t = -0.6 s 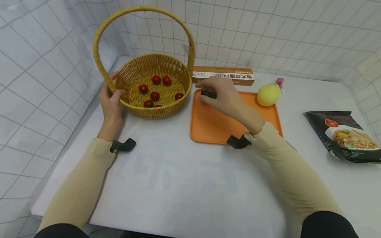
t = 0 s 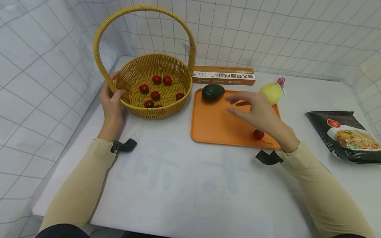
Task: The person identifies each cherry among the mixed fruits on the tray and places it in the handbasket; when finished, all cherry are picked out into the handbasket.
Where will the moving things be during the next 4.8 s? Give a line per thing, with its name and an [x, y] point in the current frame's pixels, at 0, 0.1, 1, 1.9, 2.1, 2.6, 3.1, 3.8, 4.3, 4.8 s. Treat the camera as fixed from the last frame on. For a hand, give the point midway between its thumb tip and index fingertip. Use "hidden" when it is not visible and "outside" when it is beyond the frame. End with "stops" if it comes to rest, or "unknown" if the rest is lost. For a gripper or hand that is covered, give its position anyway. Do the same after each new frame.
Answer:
red cherry: [258, 134] [258, 134] [258, 134] [255, 130] [252, 129] [244, 128] [243, 125] [221, 103] [258, 135] [258, 135]
right hand: [221, 106] [224, 109] [247, 122] [248, 131] [244, 129] [237, 129] [235, 124] [213, 102] [184, 82] [204, 98]

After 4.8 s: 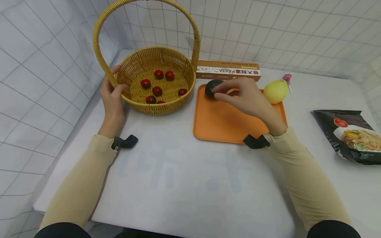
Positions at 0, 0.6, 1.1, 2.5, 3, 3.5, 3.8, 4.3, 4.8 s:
red cherry: [263, 134] [263, 134] [263, 134] [248, 120] [220, 92] [186, 85] [181, 88] [166, 90] [166, 90]
right hand: [208, 95] [249, 112] [259, 128] [241, 123] [211, 93] [178, 85] [176, 81] [191, 95] [237, 115]

